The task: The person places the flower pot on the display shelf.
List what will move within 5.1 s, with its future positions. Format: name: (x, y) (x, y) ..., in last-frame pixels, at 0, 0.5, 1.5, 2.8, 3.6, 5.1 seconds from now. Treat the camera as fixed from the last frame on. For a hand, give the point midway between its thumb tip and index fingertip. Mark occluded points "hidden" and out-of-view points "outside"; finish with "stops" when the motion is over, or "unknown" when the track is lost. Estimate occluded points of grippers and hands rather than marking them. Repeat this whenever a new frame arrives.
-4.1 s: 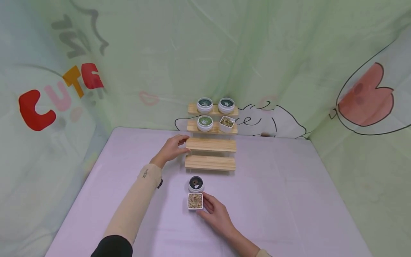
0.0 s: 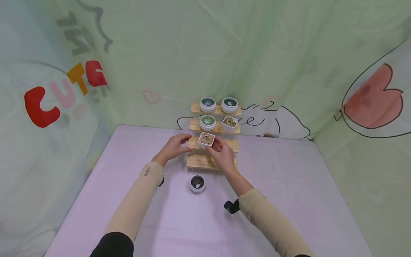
round white flower pot: (198, 183) (198, 183) (198, 183) (198, 184) (198, 181) (226, 145)
right hand: (219, 142) (221, 142) (223, 177) (210, 183) (210, 181) (237, 147)

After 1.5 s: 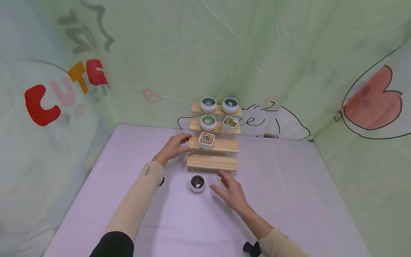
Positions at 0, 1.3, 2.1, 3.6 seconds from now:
round white flower pot: (197, 183) (198, 183) (199, 180) (227, 145)
right hand: (223, 177) (210, 183) (210, 181) (238, 147)

